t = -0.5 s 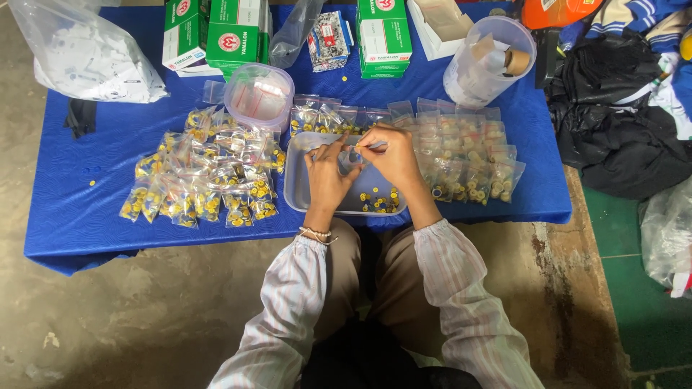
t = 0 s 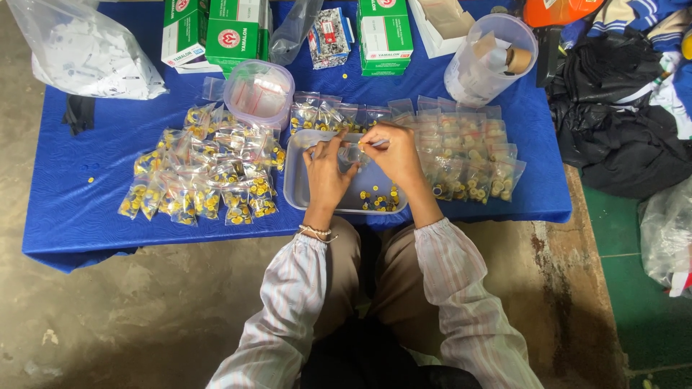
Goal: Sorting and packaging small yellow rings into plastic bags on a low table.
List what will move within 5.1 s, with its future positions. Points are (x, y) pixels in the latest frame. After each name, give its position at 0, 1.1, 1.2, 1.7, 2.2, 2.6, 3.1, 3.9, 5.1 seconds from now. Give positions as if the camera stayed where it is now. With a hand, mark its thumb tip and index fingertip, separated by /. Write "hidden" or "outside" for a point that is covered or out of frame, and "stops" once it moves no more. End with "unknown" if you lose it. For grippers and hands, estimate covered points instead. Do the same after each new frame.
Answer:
left hand: (357, 167)/(346, 130) (350, 166)/(345, 134) (352, 167)/(346, 134) (356, 165)/(343, 131) (354, 163)/(345, 139) (352, 161)/(341, 138) (352, 161)/(342, 141) (351, 163)/(341, 146) (352, 163)/(343, 148)
right hand: (362, 144)/(360, 139) (365, 164)/(359, 159) (367, 148)/(362, 141) (356, 148)/(350, 143) (356, 185)/(356, 183) (367, 192)/(376, 191) (377, 189)/(383, 189) (387, 174)/(386, 173) (384, 188)/(382, 193)

